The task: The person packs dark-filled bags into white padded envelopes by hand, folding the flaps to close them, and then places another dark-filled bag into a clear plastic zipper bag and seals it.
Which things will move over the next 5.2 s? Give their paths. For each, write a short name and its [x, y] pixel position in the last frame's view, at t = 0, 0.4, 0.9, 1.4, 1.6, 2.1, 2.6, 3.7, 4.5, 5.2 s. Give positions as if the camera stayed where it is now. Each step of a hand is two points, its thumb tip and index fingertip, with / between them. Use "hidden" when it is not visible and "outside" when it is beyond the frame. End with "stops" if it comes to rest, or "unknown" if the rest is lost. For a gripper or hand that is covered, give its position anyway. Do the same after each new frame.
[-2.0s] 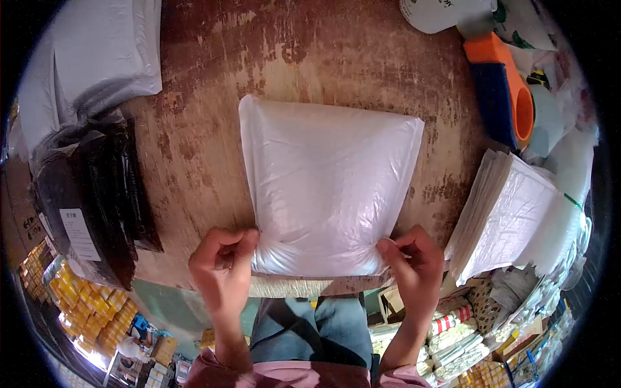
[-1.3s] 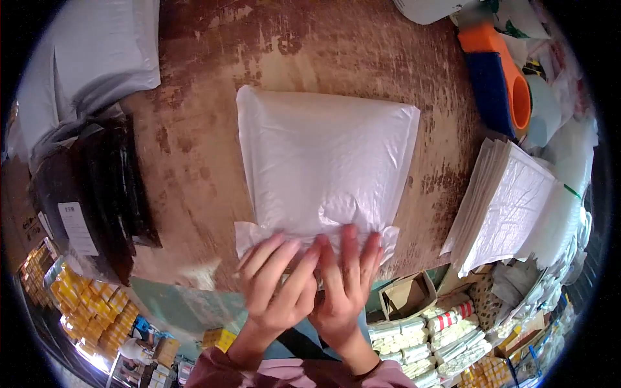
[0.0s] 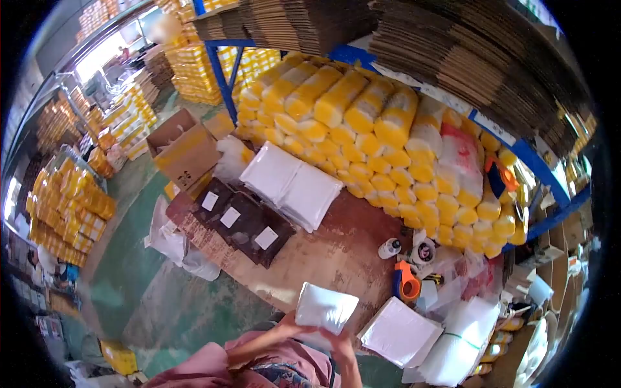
white padded envelope: [326, 307] [322, 278] [318, 312] [325, 273] [328, 234] [314, 187] [314, 190] stops
left hand: [316, 329]/[313, 313] [299, 306]/[300, 279] [290, 269]/[303, 260] [266, 244]/[262, 217] [271, 245]/[268, 216] [273, 245]/[268, 216] [270, 247]/[266, 217] [268, 237]/[272, 211] [255, 333]/[250, 334] [262, 320]/[256, 318]
right hand: [322, 329]/[330, 315] [353, 296]/[333, 285] [324, 315]/[327, 306] [328, 277]/[335, 275] [326, 235]/[336, 235] [312, 187]/[329, 188] [313, 195]/[338, 198] [331, 370]/[329, 371] [408, 356]/[416, 361] [409, 360]/[415, 364]

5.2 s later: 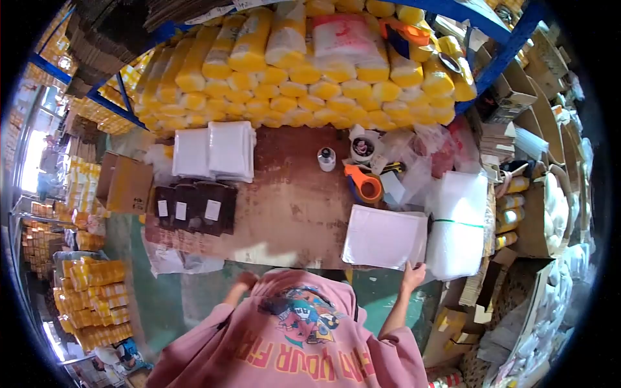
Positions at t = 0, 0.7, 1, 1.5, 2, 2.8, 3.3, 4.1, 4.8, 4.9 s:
dark-filled bag with white label: [212, 206] [212, 206] [212, 206] [214, 198] [280, 217] [296, 218] stops
clear plastic zipper bag: hidden hidden hidden [416, 180] [433, 174] [480, 230] [382, 263] [358, 259] [344, 243] [343, 241]
left hand: [259, 281]/[255, 282] [250, 240]/[248, 231] [220, 221]/[196, 196] [221, 214]/[197, 182] [293, 228]/[274, 200] [305, 235]/[290, 202] [363, 284]/[370, 266] [344, 262]/[344, 259] [342, 269]/[339, 267] [343, 267]/[339, 266]
right hand: [408, 263]/[417, 265] [419, 264]/[423, 259] [407, 240]/[408, 237] [417, 187]/[423, 182] [445, 173]/[446, 172] [501, 255]/[497, 251] [400, 264]/[397, 268] [368, 274]/[367, 268] [354, 265]/[348, 265] [355, 262]/[347, 262]

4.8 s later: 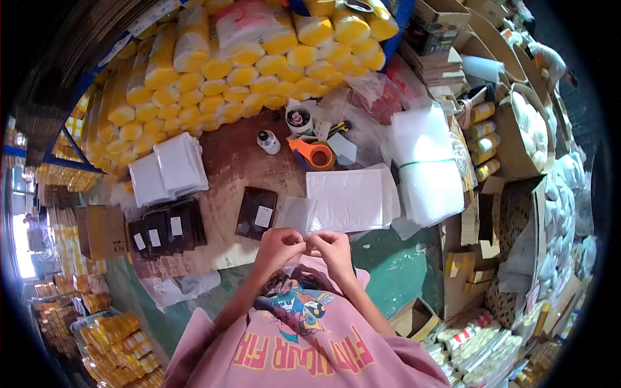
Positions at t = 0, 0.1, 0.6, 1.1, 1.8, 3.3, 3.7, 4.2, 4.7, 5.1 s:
clear plastic zipper bag: [295, 217] [293, 215] [292, 191] [288, 192] [274, 162] [244, 239] [269, 262] [244, 276] [264, 269] [267, 260]
left hand: [303, 244]/[300, 243] [301, 241]/[298, 242] [295, 229]/[293, 225] [293, 224]/[287, 221] [284, 213]/[281, 211] [249, 255]/[232, 247] [241, 277]/[240, 272] [238, 269]/[236, 264] [251, 259]/[253, 254] [243, 264]/[241, 261]
right hand: [311, 236]/[306, 238] [311, 233]/[304, 235] [299, 220]/[300, 217] [292, 217]/[296, 219] [282, 210]/[288, 204] [271, 253]/[267, 246] [259, 276]/[256, 269] [254, 286]/[253, 283] [281, 278]/[276, 270] [275, 291]/[280, 291]

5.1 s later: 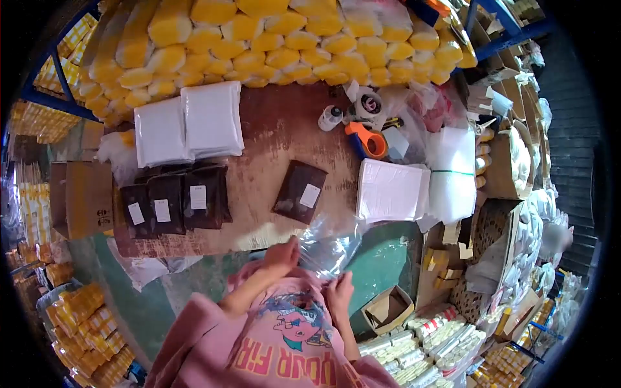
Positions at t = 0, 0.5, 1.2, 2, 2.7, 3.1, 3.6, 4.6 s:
dark-filled bag with white label: [300, 192] [300, 192] [300, 192] [301, 184] [299, 206] [302, 205] [309, 192] [320, 292]
clear plastic zipper bag: [328, 245] [344, 146] [318, 131] [307, 146] [313, 161] [310, 158] [320, 159] [327, 255]
left hand: [299, 250]/[295, 246] [308, 138]/[308, 132] [291, 160]/[289, 160] [270, 168]/[269, 161] [273, 189]/[271, 186] [278, 179]/[279, 178] [288, 162]/[293, 166] [291, 286]/[294, 278]
right hand: [334, 278]/[340, 278] [370, 180]/[381, 168] [330, 171]/[332, 174] [332, 169]/[329, 167] [331, 182]/[338, 177] [333, 186]/[342, 180] [333, 190]/[336, 180] [354, 290]/[354, 273]

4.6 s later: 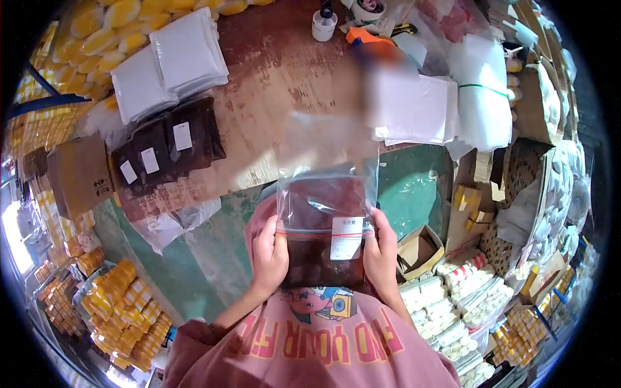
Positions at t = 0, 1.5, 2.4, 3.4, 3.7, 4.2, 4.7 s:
dark-filled bag with white label: [325, 233] [324, 225] [317, 201] [305, 170] [302, 171] [298, 174] [300, 161]
clear plastic zipper bag: [328, 179] [326, 217] [317, 206] [307, 172] [302, 177] [299, 182] [301, 164]
left hand: [281, 225]/[286, 214] [282, 268]/[310, 233] [276, 253]/[297, 223] [286, 197]/[303, 175] [270, 190]/[279, 181] [260, 214]/[270, 205] [282, 174]/[288, 166]
right hand: [369, 229]/[368, 205] [371, 263]/[344, 240] [364, 244]/[347, 214] [341, 190]/[325, 176] [341, 186]/[337, 182] [350, 203]/[340, 189] [336, 171]/[329, 173]

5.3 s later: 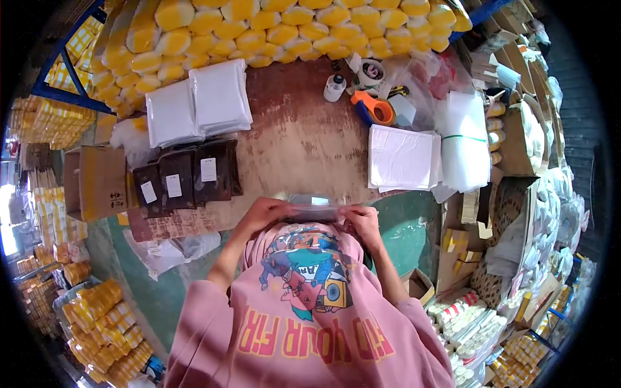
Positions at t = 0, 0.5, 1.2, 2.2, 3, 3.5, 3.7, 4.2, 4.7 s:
left hand: [289, 208]/[293, 210] [289, 199]/[288, 206] [337, 206]/[332, 207] [340, 208]/[335, 209] [334, 209]/[319, 209] [316, 209]/[307, 206] [309, 207]/[305, 205] [331, 205]/[328, 205] [322, 206]/[321, 203]

